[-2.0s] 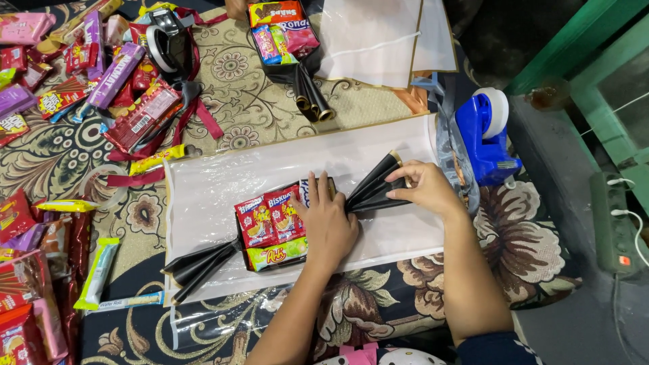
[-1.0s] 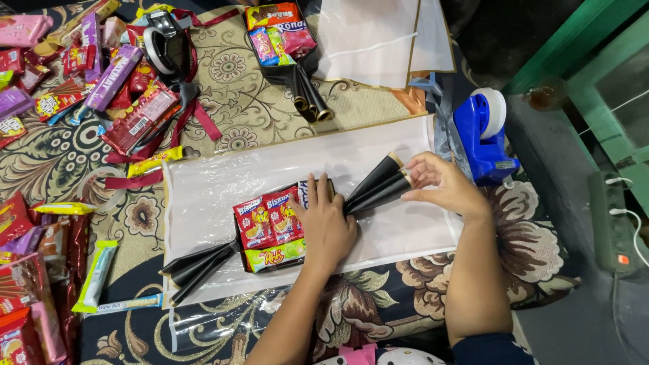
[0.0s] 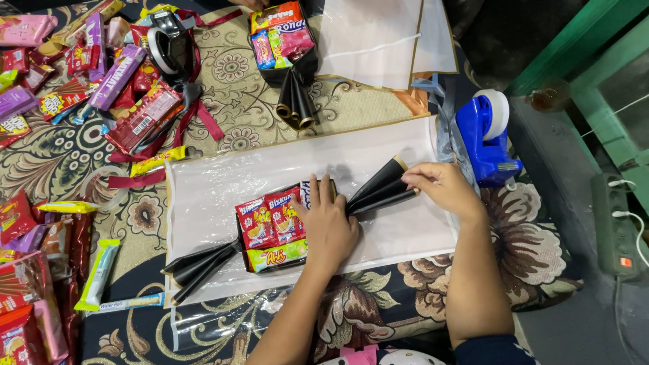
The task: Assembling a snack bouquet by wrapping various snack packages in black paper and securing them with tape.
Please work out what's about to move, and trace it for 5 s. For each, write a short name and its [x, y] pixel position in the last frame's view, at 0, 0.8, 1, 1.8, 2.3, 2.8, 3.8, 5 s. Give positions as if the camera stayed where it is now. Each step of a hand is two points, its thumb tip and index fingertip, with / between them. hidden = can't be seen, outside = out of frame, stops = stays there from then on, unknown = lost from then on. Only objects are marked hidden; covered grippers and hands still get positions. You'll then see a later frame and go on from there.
right hand: [404, 177]/[400, 177] [409, 187]/[401, 183] [407, 195]/[403, 188] [416, 176]/[414, 158] [359, 216]/[351, 197] [361, 214]/[355, 210] [361, 212]/[357, 211] [371, 216]/[368, 215]

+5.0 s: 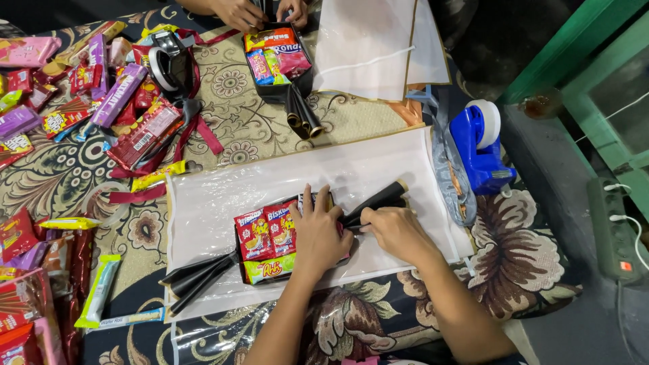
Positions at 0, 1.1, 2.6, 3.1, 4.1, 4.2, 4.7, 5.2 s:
right hand: [368, 227]/[365, 227] [388, 216]/[388, 211] [371, 224]/[377, 213] [380, 223]/[386, 221] [504, 165]/[515, 163] [501, 166]/[508, 165] [505, 165]/[505, 170] [509, 165]/[508, 175]

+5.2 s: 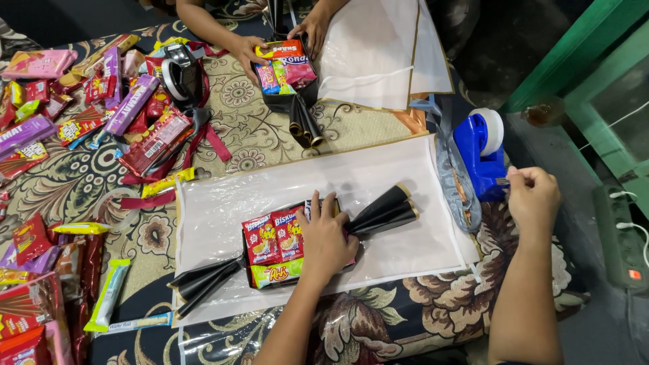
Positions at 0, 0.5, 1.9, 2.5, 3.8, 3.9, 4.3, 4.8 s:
strip of clear tape: [504, 172] [502, 187] [502, 192] [507, 196] [511, 202] stops
right hand: [513, 170]/[512, 180] [511, 185]/[506, 192] [509, 208]/[509, 216] [512, 207]/[507, 214] [504, 210]/[505, 205] [506, 210]/[506, 209] [504, 208]/[505, 208] [512, 207]/[512, 213]

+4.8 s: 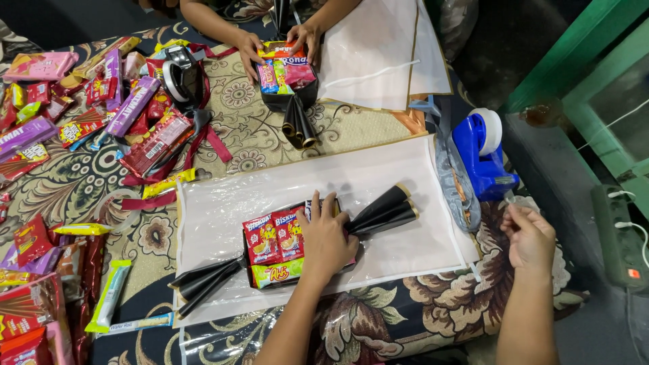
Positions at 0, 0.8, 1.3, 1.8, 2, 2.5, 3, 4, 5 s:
strip of clear tape: [510, 201] [503, 196] [501, 204] [499, 211] [475, 203] [357, 232] [355, 228] stops
right hand: [511, 207]/[511, 212] [517, 208]/[518, 214] [499, 209]/[501, 216] [500, 214]/[499, 218] [483, 204]/[481, 200] [367, 239]/[363, 234] [363, 236]/[359, 229] [362, 234]/[356, 225] [361, 234]/[353, 226]

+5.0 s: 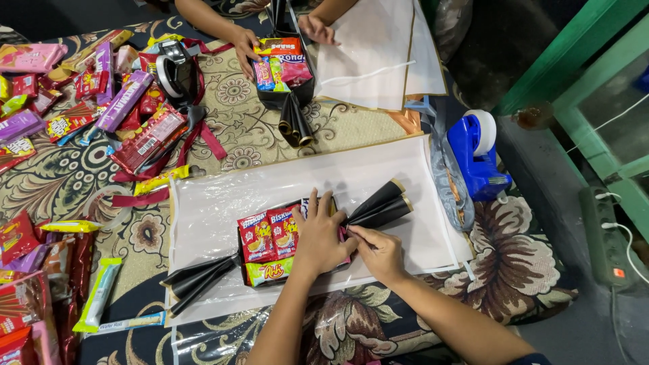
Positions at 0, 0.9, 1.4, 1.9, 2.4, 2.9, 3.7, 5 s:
left hand: [353, 245]/[346, 222] [347, 235]/[347, 220] [346, 235]/[347, 220] [346, 234]/[346, 221] [347, 233]/[343, 224] [347, 232]/[342, 224] [339, 227]/[338, 224] [330, 224]/[330, 221]
right hand: [354, 233]/[346, 226] [353, 233]/[348, 224] [355, 234]/[348, 216] [353, 226]/[353, 212] [353, 231]/[350, 224] [350, 230]/[347, 226] [348, 221]/[349, 225] [344, 223]/[349, 224]

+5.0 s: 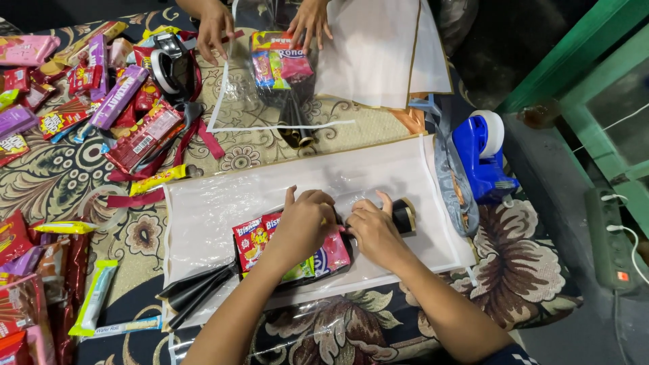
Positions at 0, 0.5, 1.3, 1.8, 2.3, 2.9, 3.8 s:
left hand: [333, 229]/[332, 226] [337, 217]/[340, 212] [345, 211]/[351, 206] [338, 205]/[347, 208] [345, 244]/[350, 218] [342, 233]/[351, 203] [344, 223]/[367, 210]
right hand: [347, 228]/[351, 228] [348, 228]/[350, 227] [349, 228]/[349, 226] [346, 229]/[349, 228] [351, 225]/[354, 230] [347, 229]/[352, 228] [361, 225]/[353, 235]

